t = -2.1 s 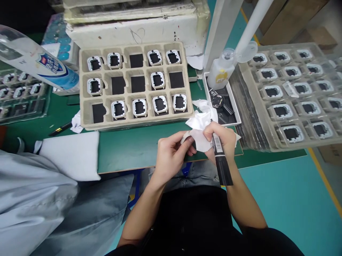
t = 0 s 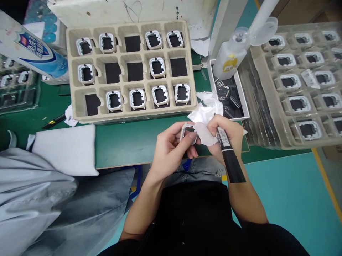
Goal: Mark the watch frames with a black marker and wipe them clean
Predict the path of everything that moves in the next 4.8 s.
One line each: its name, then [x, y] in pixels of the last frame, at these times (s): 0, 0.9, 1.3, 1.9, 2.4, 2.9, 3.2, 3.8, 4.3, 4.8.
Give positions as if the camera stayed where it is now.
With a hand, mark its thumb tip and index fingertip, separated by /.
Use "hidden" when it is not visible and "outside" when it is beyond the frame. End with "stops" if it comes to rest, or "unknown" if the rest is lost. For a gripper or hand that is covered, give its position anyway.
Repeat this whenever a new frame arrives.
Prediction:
white watch frame: [188, 133] [191, 135] [187, 133] [188, 133] [185, 130] [178, 129] [172, 132] [175, 130] [178, 126] [180, 127]
black marker: [229, 154] [243, 154] [248, 159] [252, 163] [242, 155] [245, 158] [232, 151] [230, 152] [234, 155] [238, 159]
small white wiping cloth: [206, 134] [216, 135] [224, 144] [230, 149] [222, 137] [223, 140] [217, 131] [216, 133] [217, 140] [218, 151]
left hand: [197, 131]/[198, 126] [201, 135]/[200, 134] [195, 130]/[194, 124] [194, 132]/[193, 126] [191, 131]/[190, 125] [184, 127]/[182, 124] [178, 122]/[173, 126] [181, 122]/[174, 125] [184, 121]/[178, 122] [187, 122]/[180, 124]
right hand: [202, 132]/[217, 140] [201, 128]/[224, 140] [213, 132]/[226, 145] [223, 140]/[227, 150] [209, 132]/[226, 128] [212, 133]/[222, 130] [212, 133]/[217, 125] [208, 128]/[212, 126] unknown

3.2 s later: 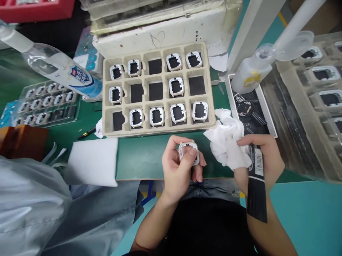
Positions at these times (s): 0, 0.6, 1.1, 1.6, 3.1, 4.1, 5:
white watch frame: [189, 153] [192, 150] [194, 147] [197, 148] [201, 149] [107, 121] hidden
black marker: [257, 181] [256, 182] [262, 190] [271, 201] [248, 186] [278, 180] [277, 179]
small white wiping cloth: [237, 154] [237, 156] [239, 168] [243, 185] [220, 175] [253, 164] [247, 163]
left hand: [196, 144]/[190, 146] [198, 143]/[191, 144] [202, 142]/[195, 142] [205, 144]/[197, 143] [206, 148]/[204, 145] [113, 119]/[95, 111] [140, 119]/[134, 118]
right hand: [232, 155]/[237, 148] [227, 149]/[233, 148] unknown

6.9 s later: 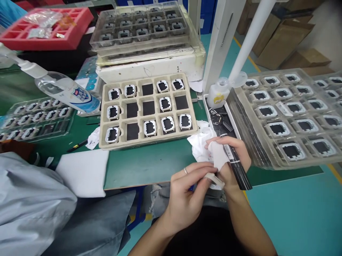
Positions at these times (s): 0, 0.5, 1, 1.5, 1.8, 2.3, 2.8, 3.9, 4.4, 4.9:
white watch frame: [215, 180] [207, 179] [190, 152] [187, 151] [188, 152] [186, 149] [188, 151] [188, 153] [190, 152] [186, 152]
black marker: [235, 164] [244, 164] [247, 169] [240, 166] [234, 164] [237, 173] [237, 175] [225, 166] [232, 167] [231, 166]
small white wiping cloth: [219, 155] [223, 155] [222, 158] [219, 156] [216, 154] [220, 159] [216, 158] [202, 155] [208, 157] [209, 156]
left hand: [210, 177]/[221, 171] [204, 173]/[212, 168] [196, 152]/[194, 149] [192, 150]/[190, 148] [191, 151]/[189, 148] [192, 148]/[187, 146] [195, 149]/[189, 148] [197, 154]/[197, 153] [199, 153]/[197, 154] [200, 153]/[194, 149]
right hand: [215, 151]/[218, 143] [217, 143]/[225, 141] [214, 147]/[224, 149] [217, 150]/[222, 142] [213, 148]/[220, 145] [215, 151]/[223, 157] [210, 148]/[219, 161] [195, 148]/[211, 159] [202, 148]/[214, 159] [203, 146]/[214, 158]

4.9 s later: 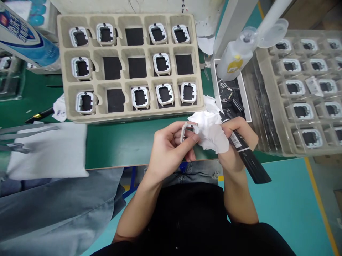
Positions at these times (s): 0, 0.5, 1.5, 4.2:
white watch frame: [189, 132] [194, 135] [188, 135] [177, 132]
black marker: [246, 152] [231, 151] [243, 156] [247, 172]
small white wiping cloth: [217, 139] [205, 137] [220, 144] [233, 175]
left hand: [209, 134]/[199, 129] [203, 138]/[206, 129] [199, 138]/[192, 128] [187, 136]/[179, 127]
right hand: [212, 126]/[224, 142] [198, 129]/[214, 142] [212, 130]/[223, 148] [218, 156]/[219, 167]

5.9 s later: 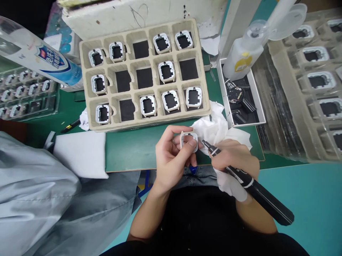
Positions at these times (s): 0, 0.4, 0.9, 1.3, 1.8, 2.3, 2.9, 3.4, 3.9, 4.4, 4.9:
white watch frame: [189, 142] [194, 141] stops
black marker: [248, 182] [246, 180] [244, 180] [244, 180] [244, 179] [241, 178] [238, 179] [245, 178] [245, 179] [247, 179] [243, 179]
small white wiping cloth: [231, 185] [229, 183] [226, 182] [226, 182] [225, 181] [221, 178] [215, 176] [222, 177] [224, 181] [228, 180] [223, 180]
left hand: [196, 139]/[191, 132] [203, 141]/[198, 134] [202, 143]/[202, 135] [202, 143]/[203, 135] [201, 143]/[202, 135] [201, 143]/[201, 135] [201, 143]/[199, 135] [201, 146]/[199, 137] [203, 142]/[198, 135] [202, 140]/[195, 133] [203, 143]/[200, 135]
right hand: [215, 178]/[221, 178] [213, 176]/[219, 177] [210, 179]/[217, 176] [210, 177]/[218, 176] [208, 174]/[217, 175] [204, 167]/[215, 173] [200, 170]/[206, 173] [204, 168]/[213, 174] [206, 172]/[215, 176] [208, 175]/[216, 175] [205, 170]/[214, 175]

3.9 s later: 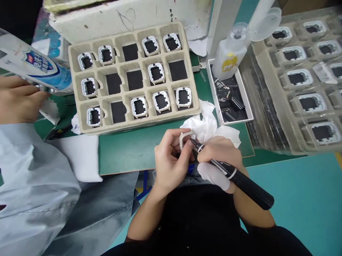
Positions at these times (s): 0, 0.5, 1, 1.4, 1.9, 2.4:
small white wiping cloth: [213, 176] [215, 174] [212, 175] [210, 174] [209, 173] [209, 168]
right hand: [196, 168]/[205, 172] [195, 170]/[206, 170] [194, 166]/[204, 171] [193, 166]/[204, 171] [192, 163]/[202, 169] [192, 161]/[201, 167]

